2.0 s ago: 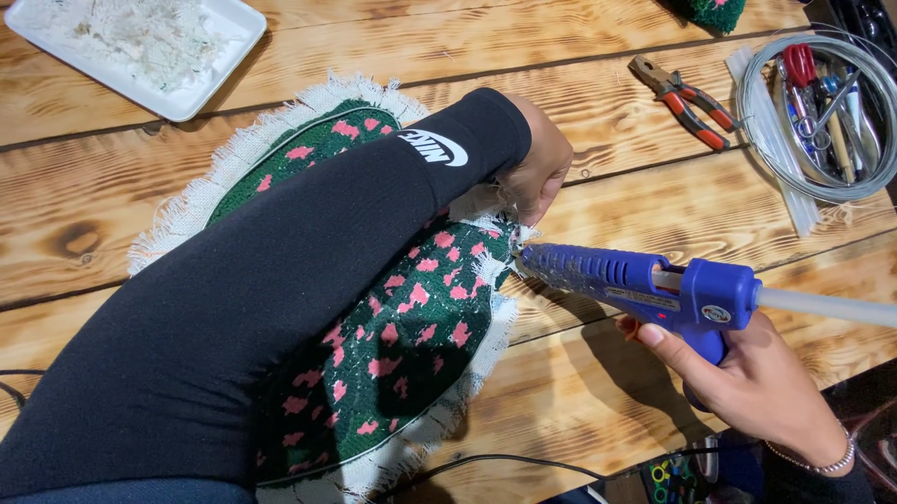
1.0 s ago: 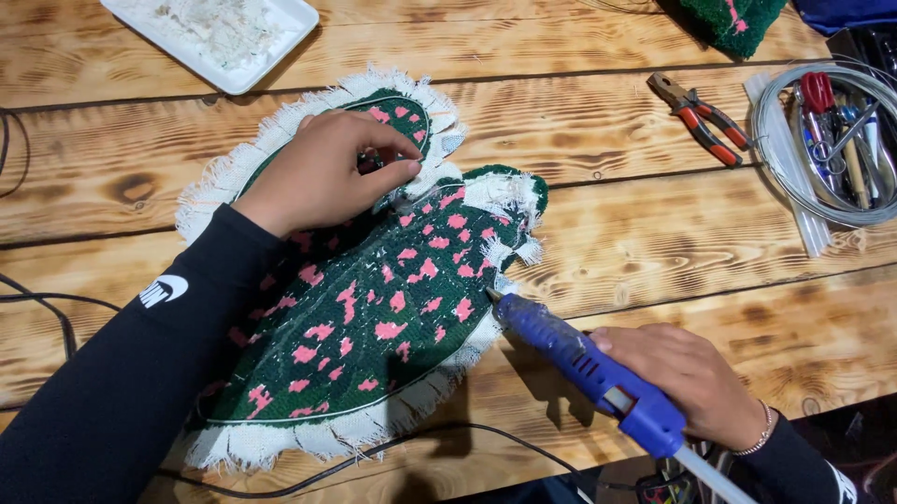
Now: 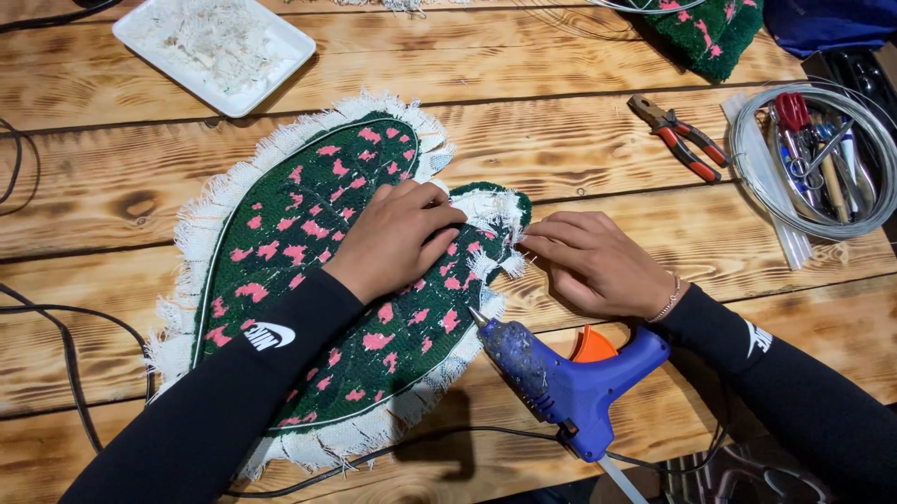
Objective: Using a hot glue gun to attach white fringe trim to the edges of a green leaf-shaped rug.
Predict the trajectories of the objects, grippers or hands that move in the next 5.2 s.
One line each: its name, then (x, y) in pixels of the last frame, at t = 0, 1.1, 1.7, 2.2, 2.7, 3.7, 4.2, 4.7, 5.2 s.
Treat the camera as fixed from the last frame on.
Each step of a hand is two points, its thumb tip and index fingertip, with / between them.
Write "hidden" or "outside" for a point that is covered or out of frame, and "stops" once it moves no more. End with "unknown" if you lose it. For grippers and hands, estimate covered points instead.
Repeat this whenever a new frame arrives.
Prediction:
right hand: (560, 269)/(523, 238) (562, 255)/(519, 236) (542, 265)/(527, 235) (534, 296)/(545, 279) (539, 303)/(513, 273) (525, 312)/(505, 262) (543, 295)/(522, 262) (548, 291)/(521, 256) (558, 297)/(530, 278)

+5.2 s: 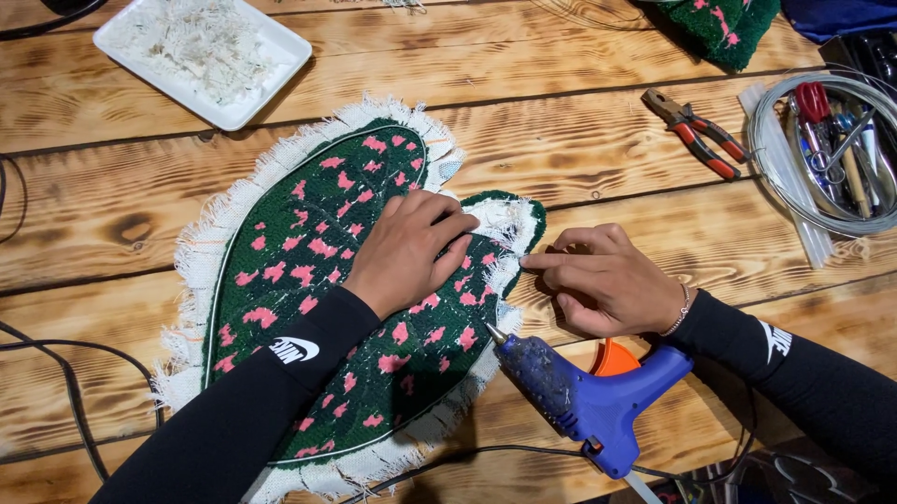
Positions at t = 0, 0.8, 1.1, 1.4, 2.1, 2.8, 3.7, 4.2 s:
left hand: (464, 244)/(472, 224) (485, 267)/(508, 254) (480, 285)/(506, 267) (482, 287)/(504, 261) (483, 287)/(513, 243) (486, 286)/(510, 250) (479, 250)/(494, 254) (488, 298)/(521, 269)
right hand: (566, 299)/(537, 281) (552, 268)/(552, 256) (539, 290)/(524, 268) (541, 291)/(519, 269) (547, 287)/(522, 272) (540, 290)/(526, 273) (544, 292)/(523, 273) (548, 280)/(534, 256)

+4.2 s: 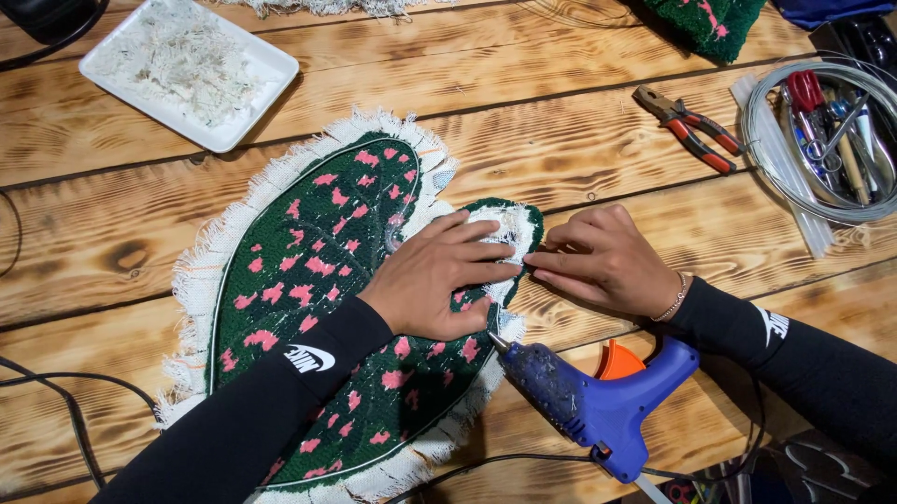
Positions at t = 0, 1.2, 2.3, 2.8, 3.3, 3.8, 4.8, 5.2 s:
left hand: (482, 306)/(514, 275) (489, 300)/(513, 253) (490, 292)/(509, 224) (503, 279)/(506, 216) (497, 281)/(509, 217) (493, 281)/(508, 216) (502, 277)/(509, 213) (501, 270)/(509, 214)
right hand: (543, 284)/(527, 261) (537, 272)/(523, 256) (538, 262)/(529, 249) (537, 262)/(529, 252) (536, 285)/(521, 272) (535, 290)/(520, 275) (538, 287)/(530, 274) (525, 299)/(521, 287)

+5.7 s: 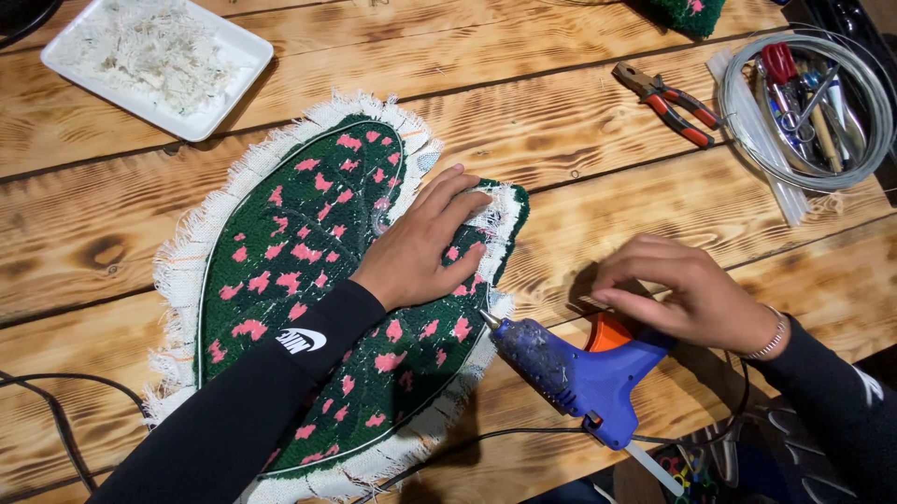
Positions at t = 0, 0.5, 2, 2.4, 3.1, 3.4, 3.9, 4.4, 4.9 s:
blue hot glue gun: (589, 375) (596, 376) (639, 310) (634, 303) (633, 295) (640, 296) (642, 293) (641, 285) (635, 289)
green leaf-shaped rug with white fringe: (336, 281) (341, 281) (340, 285) (340, 285) (342, 282) (357, 249) (386, 203) (394, 179) (399, 176)
left hand: (481, 250)/(486, 201) (477, 266)/(509, 232) (452, 221)/(450, 213) (447, 237)/(439, 233) (451, 276)/(426, 199) (465, 267)/(453, 182) (482, 248)/(494, 156) (482, 232)/(503, 148) (468, 294)/(460, 285)
right hand: (608, 303)/(603, 289) (645, 384)/(588, 320) (633, 356)/(618, 328) (636, 344)/(612, 317) (638, 336)/(619, 314) (640, 336)/(624, 314) (643, 332)/(628, 312) (641, 325)/(623, 308) (638, 326)/(623, 302)

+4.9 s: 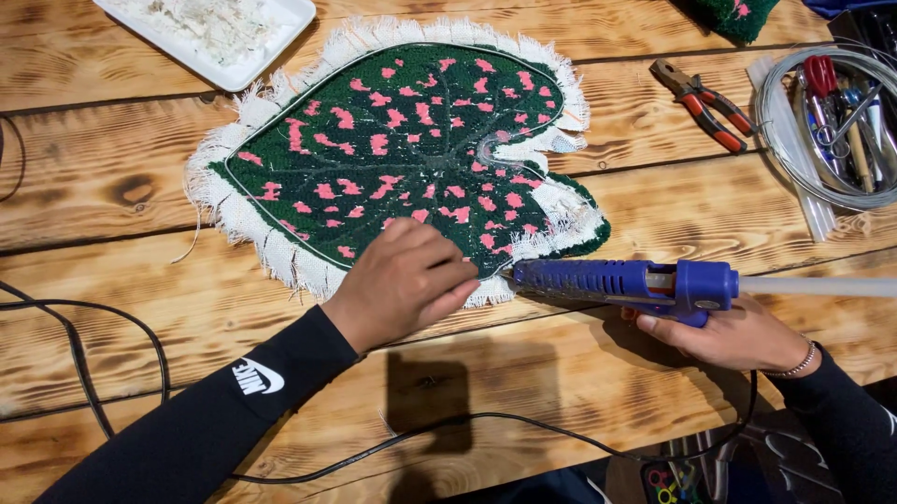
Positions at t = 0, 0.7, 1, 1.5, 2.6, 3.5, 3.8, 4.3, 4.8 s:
blue hot glue gun: (642, 286) (644, 280) (650, 276) (649, 277) (639, 279) (642, 278) (645, 278) (643, 276) (659, 254)
left hand: (473, 287)/(465, 277) (486, 306)/(491, 286) (502, 301)/(486, 295) (484, 304)/(476, 299) (491, 302)/(494, 290) (487, 297)/(492, 280) (490, 296)/(494, 279) (490, 295)/(494, 274) (494, 270)/(486, 261)
right hand: (642, 326)/(627, 302) (649, 323)/(636, 300) (655, 321)/(640, 297) (649, 321)/(635, 295) (650, 326)/(634, 295) (650, 325)/(639, 290) (654, 328)/(645, 298) (649, 323)/(638, 293) (653, 300)/(657, 303)

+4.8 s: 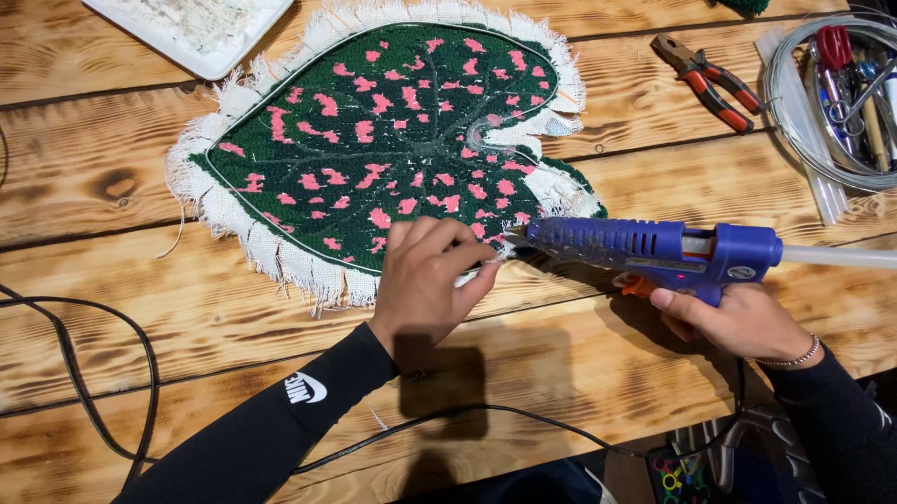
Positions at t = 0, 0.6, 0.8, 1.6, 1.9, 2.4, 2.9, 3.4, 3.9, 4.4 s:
blue hot glue gun: (666, 252) (659, 241) (657, 241) (648, 252) (646, 252) (647, 251) (647, 252) (649, 249) (653, 249) (658, 245)
left hand: (497, 268)/(489, 258) (489, 260)/(476, 249) (489, 258)/(475, 253) (490, 249)/(474, 238) (491, 250)/(477, 233) (489, 250)/(478, 228) (486, 258)/(475, 229) (484, 264)/(476, 230) (484, 253)/(478, 220) (493, 249)/(474, 217)
right hand: (659, 299)/(663, 302) (659, 289)/(630, 283) (656, 289)/(625, 288) (651, 297)/(621, 296) (650, 296)/(619, 299) (651, 296)/(620, 292) (651, 297)/(621, 294) (654, 295)/(625, 289) (658, 295)/(627, 289) (664, 292)/(633, 288)

